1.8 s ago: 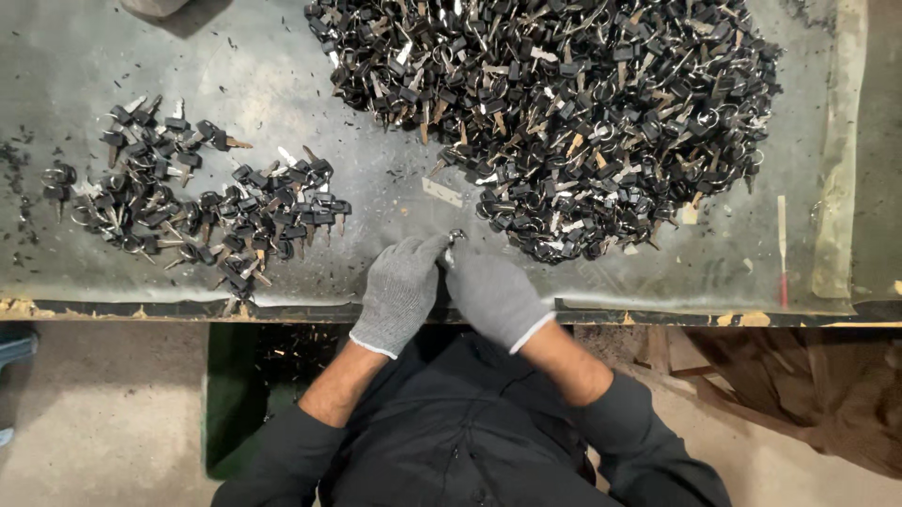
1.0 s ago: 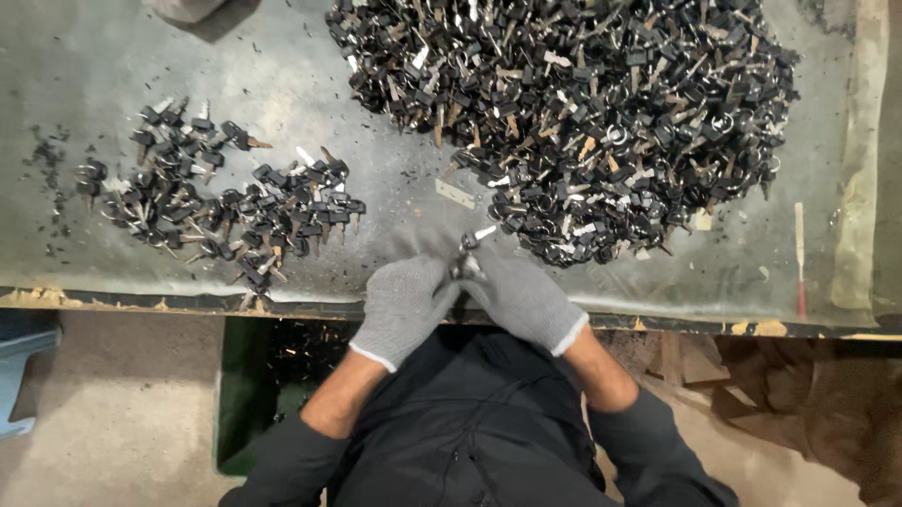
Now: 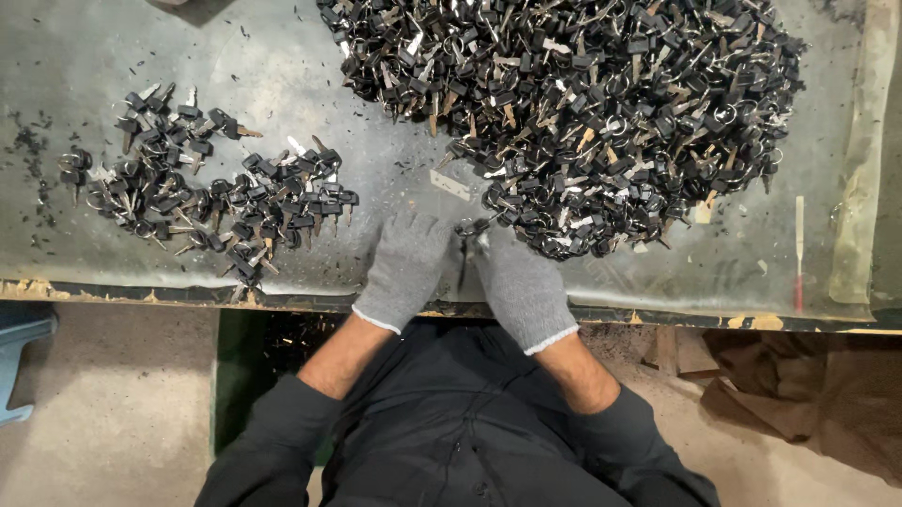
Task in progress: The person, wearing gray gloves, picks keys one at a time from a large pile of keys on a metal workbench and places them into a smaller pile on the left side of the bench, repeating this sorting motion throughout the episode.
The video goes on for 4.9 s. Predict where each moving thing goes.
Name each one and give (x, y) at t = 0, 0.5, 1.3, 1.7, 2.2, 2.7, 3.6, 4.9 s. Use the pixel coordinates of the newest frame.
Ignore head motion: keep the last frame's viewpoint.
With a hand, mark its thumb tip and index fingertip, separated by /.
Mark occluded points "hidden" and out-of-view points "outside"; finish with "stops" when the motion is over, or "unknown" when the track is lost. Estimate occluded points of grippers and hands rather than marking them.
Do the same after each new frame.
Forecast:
black-headed keys on a ring: (471, 230) (460, 228) (463, 222) (459, 230) (456, 221) (461, 220) (446, 221) (462, 226)
small metal hand tool: (482, 242) (461, 242) (468, 238) (465, 242) (469, 240) (467, 238) (467, 239) (461, 255)
left hand: (443, 243)/(450, 210) (442, 250)/(444, 236) (452, 249)/(450, 238) (449, 248)/(455, 228) (446, 250)/(449, 230) (444, 246)/(448, 233) (446, 243)/(453, 230) (441, 254)/(439, 249)
right hand: (474, 256)/(486, 244) (458, 262)/(471, 246) (485, 261)/(489, 232) (479, 254)/(482, 214) (471, 255)/(484, 216) (468, 250)/(478, 214) (473, 250)/(492, 246) (474, 262)/(485, 227)

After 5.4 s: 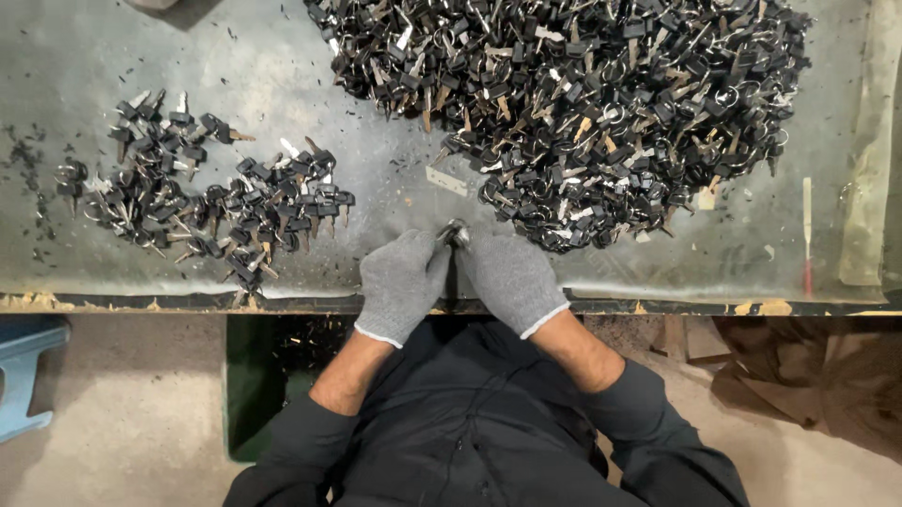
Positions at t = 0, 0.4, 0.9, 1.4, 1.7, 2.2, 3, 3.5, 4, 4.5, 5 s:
black-headed keys on a ring: (450, 232) (333, 195) stops
black-headed keys on a ring: hidden hidden (451, 222) (453, 227) (454, 223) (457, 220) (458, 224) (467, 236) (464, 239) (464, 227) hidden
small metal hand tool: (462, 237) (453, 232) (479, 232) (459, 243) (464, 238) (466, 237) (459, 251) (475, 255) (460, 262) (466, 247) (469, 248)
left hand: (443, 248)/(433, 250) (439, 159)/(426, 138) (448, 242)/(454, 210) (436, 246)/(439, 233) (443, 250)/(451, 233) (445, 248)/(451, 233) (440, 263)/(455, 237) (446, 257)/(441, 248) (442, 265)/(455, 241) (448, 256)/(453, 235) (478, 219)/(469, 209)
right hand: (467, 251)/(481, 236) (456, 253)/(466, 210) (476, 255)/(486, 247) (470, 255)/(476, 203) (478, 258)/(483, 241) (476, 247)/(491, 234) (463, 266)/(478, 260) (473, 277)/(489, 229) (467, 275)/(483, 271) (471, 259)/(488, 254) (478, 279)/(485, 264)

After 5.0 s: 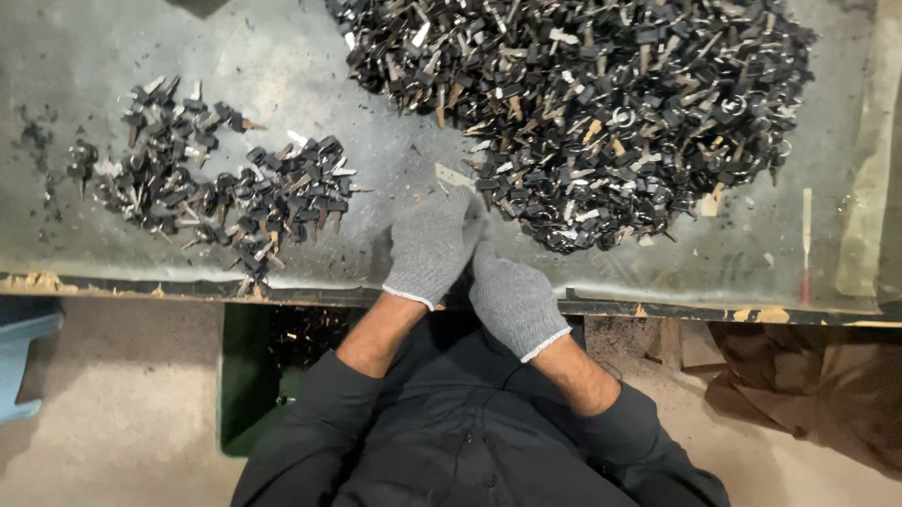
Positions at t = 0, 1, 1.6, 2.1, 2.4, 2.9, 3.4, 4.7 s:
small heap of black-headed keys: (221, 180) (221, 180) (221, 180) (221, 180) (221, 180) (221, 180) (208, 180) (180, 176)
left hand: (482, 220)/(473, 210) (451, 250)/(449, 235) (448, 257)/(453, 234) (442, 254)/(451, 223) (450, 260)/(444, 254) (453, 260)/(446, 260) (373, 184)/(359, 150) (447, 251)/(452, 233)
right hand: (479, 280)/(487, 265) (472, 265)/(484, 249) (484, 254)/(494, 222) (466, 257)/(476, 235) (481, 270)/(493, 220) (475, 258)/(490, 248) (472, 267)/(484, 244) (470, 260)/(483, 243)

